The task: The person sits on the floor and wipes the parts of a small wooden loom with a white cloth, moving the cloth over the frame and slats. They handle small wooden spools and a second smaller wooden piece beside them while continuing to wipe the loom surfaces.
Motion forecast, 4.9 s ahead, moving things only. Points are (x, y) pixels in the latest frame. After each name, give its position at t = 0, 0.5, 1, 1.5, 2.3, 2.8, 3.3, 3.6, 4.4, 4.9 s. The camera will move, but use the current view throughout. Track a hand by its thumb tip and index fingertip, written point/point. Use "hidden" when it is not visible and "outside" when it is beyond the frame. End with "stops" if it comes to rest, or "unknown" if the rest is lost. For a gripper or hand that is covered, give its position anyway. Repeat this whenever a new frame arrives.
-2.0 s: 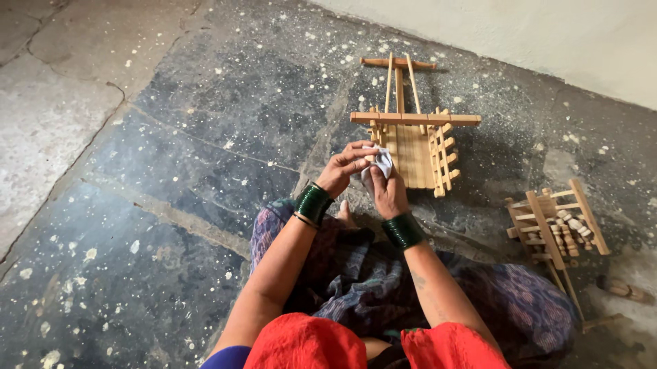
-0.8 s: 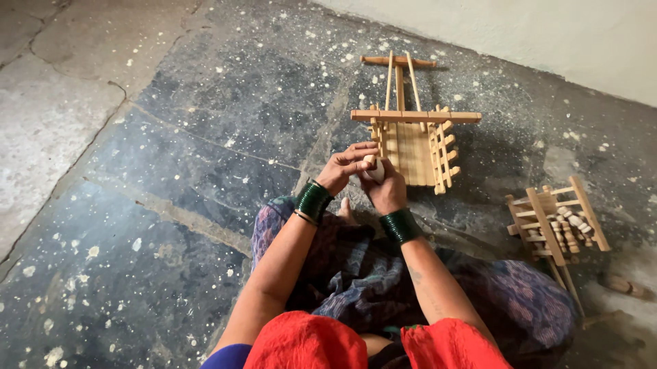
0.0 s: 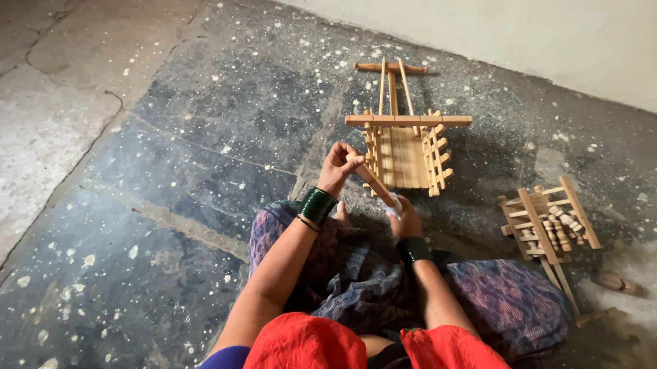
white cloth: (394, 207) (380, 192) (402, 212) (375, 191) (392, 204) (381, 197) (399, 212) (370, 178) (394, 212) (358, 159)
long wooden bar: (377, 186) (375, 177) (385, 183) (368, 175) (381, 180) (377, 177) (382, 178) (372, 165) (380, 176) (359, 154)
left hand: (366, 152)/(357, 147) (365, 166)/(368, 145) (372, 165)/(371, 142) (366, 164)/(363, 150) (366, 164)/(365, 148) (363, 162)/(364, 150) (359, 151)/(359, 145) (355, 152)/(362, 141) (354, 150)/(356, 135) (343, 148)/(349, 133)
right hand: (383, 204)/(390, 188) (380, 188)/(380, 173) (402, 212)/(418, 202) (372, 187)/(377, 171) (391, 196)/(395, 179) (378, 188)/(385, 177) (396, 203)/(401, 188) (370, 182)/(378, 159) (390, 207)/(395, 192) (360, 171)/(364, 148)

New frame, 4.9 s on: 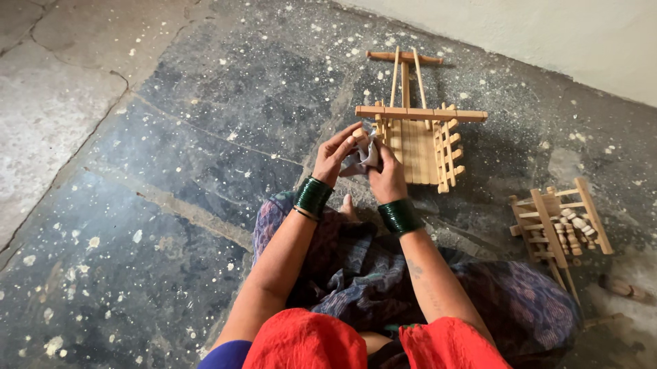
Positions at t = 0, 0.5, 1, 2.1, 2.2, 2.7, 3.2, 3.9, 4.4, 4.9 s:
white cloth: (366, 152) (398, 210) (366, 165) (389, 179) (395, 163) (435, 129) (428, 133) (415, 133) (473, 188) (533, 215)
long wooden bar: (368, 147) (383, 168) (384, 172) (377, 161) (382, 151) (430, 120) (428, 125) (424, 126) stops
small wooden cart frame: (560, 223) (560, 223) (560, 223) (560, 223) (560, 223) (560, 223) (560, 223) (560, 223) (560, 223) (542, 223)
left hand: (352, 140)/(359, 125) (358, 138)/(359, 126) (362, 144)/(357, 135) (330, 137)/(334, 136) (318, 131)/(325, 127) (347, 138)/(350, 130) (356, 144)/(362, 138) (352, 147)/(358, 140) (336, 150)/(342, 142) (332, 147)/(337, 142)
right hand: (368, 164)/(373, 140) (393, 197)/(401, 179) (369, 170)/(370, 144) (392, 174)/(391, 157) (405, 167)/(398, 147) (440, 120)/(429, 110) (430, 124)/(422, 118) (423, 126)/(413, 115) (493, 188)/(496, 178) (519, 214)/(540, 201)

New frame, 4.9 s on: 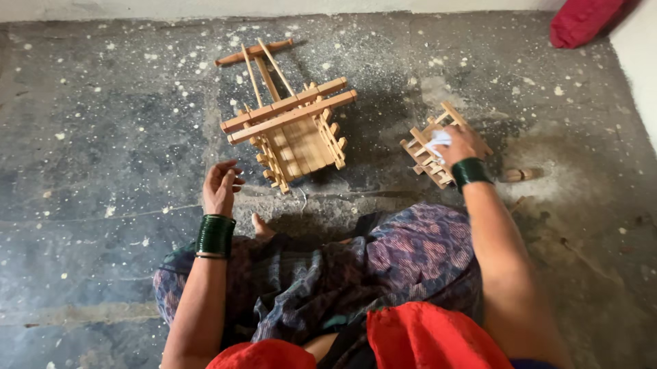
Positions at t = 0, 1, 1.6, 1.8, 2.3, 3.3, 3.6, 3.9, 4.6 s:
white cloth: (439, 141) (381, 162) (436, 119) (412, 147) (443, 115) (286, 154) (296, 177) (287, 159) (291, 174)
small wooden cart frame: (443, 149) (416, 158) (412, 162) stops
left hand: (232, 170)/(235, 162) (231, 174)/(235, 166) (242, 171)/(246, 162) (244, 172)/(247, 163) (256, 170)/(258, 162) (283, 158)/(286, 143) (281, 157)/(283, 144) (279, 162)/(282, 146) (271, 158)/(272, 144)
right hand: (429, 147)/(439, 127) (387, 165)/(383, 151) (437, 126)/(433, 100) (415, 146)/(413, 142) (440, 117)/(444, 100) (297, 161)/(289, 148) (305, 176)/(284, 168) (295, 150)/(280, 143) (305, 171)/(286, 170)

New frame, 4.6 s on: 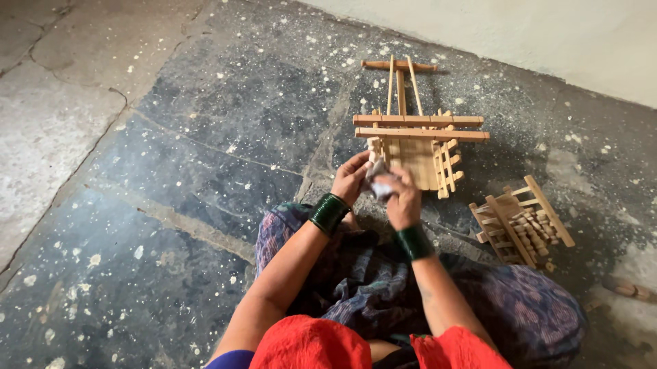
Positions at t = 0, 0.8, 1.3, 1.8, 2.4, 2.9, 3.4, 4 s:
white cloth: (381, 182) (400, 188) (388, 183) (481, 172) (450, 170) (473, 181) (437, 182) (459, 184)
small wooden spool: (375, 151) (392, 170) (377, 166) (392, 179) (395, 194) (384, 183) (398, 198) (394, 190)
left hand: (370, 161)/(376, 150) (383, 169)/(393, 166) (369, 160)/(372, 154) (382, 170)/(391, 163) (406, 195)/(405, 196) (404, 185)/(405, 178) (411, 209)/(414, 211) (409, 196)/(409, 203)
right hand: (394, 186)/(379, 177) (397, 188)/(400, 176) (388, 185)/(392, 170) (487, 175)/(488, 162) (439, 176)/(456, 152) (475, 193)/(486, 181) (441, 187)/(445, 176) (460, 183)/(452, 175)

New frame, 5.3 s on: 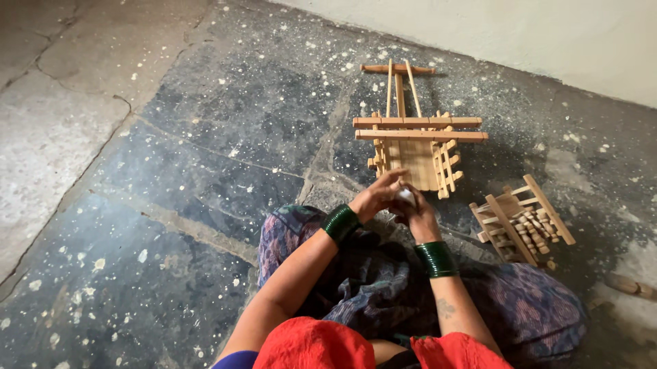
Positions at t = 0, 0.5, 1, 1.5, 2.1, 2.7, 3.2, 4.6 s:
white cloth: (407, 197) (415, 196) (411, 192) (414, 187) (398, 195) (398, 182) (397, 194) (399, 208)
small wooden spool: (398, 188) (401, 194) (396, 190) (397, 190) (395, 175) (383, 175) (389, 174) (401, 180)
left hand: (396, 188)/(404, 171) (401, 200)/(412, 179) (398, 194)/(404, 170) (398, 194)/(406, 169) (381, 174)/(396, 166) (370, 165)/(394, 169) (380, 171)/(397, 168) (387, 181)/(378, 163)
right hand: (402, 202)/(402, 185) (413, 198)/(411, 182) (410, 197)/(416, 182) (413, 191)/(415, 178) (399, 199)/(399, 187) (394, 198)/(394, 190) (397, 203)/(397, 193) (396, 190)/(404, 192)

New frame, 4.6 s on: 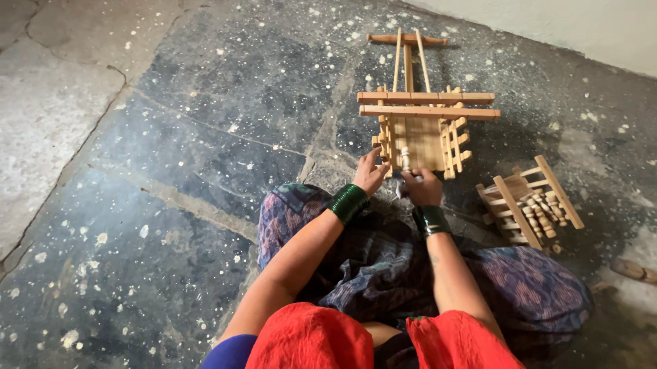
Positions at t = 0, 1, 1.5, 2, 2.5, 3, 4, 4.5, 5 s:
white cloth: (402, 188) (417, 184) (541, 229) (531, 244) (544, 226) (412, 212) (417, 175) (404, 162) (398, 150)
small wooden spool: (406, 159) (397, 143) hidden hidden hidden hidden hidden hidden hidden
small wooden spool: hidden hidden hidden hidden (554, 195) (409, 180) (402, 159) (393, 158) (386, 152)
left hand: (391, 159)/(382, 141) (381, 164)/(375, 142) (371, 165)/(368, 146) (373, 166)/(372, 149) (389, 169)/(391, 155) (407, 200)/(417, 158) (399, 169)/(399, 143) (384, 153)/(395, 141) (378, 145)/(394, 140)
right hand: (400, 168)/(408, 171) (410, 167)/(417, 162) (538, 207)/(538, 205) (512, 225)/(518, 230) (548, 206)/(562, 205) (413, 194)/(407, 190) (413, 181)/(418, 170) (406, 166)/(401, 155) (397, 159)/(399, 150)

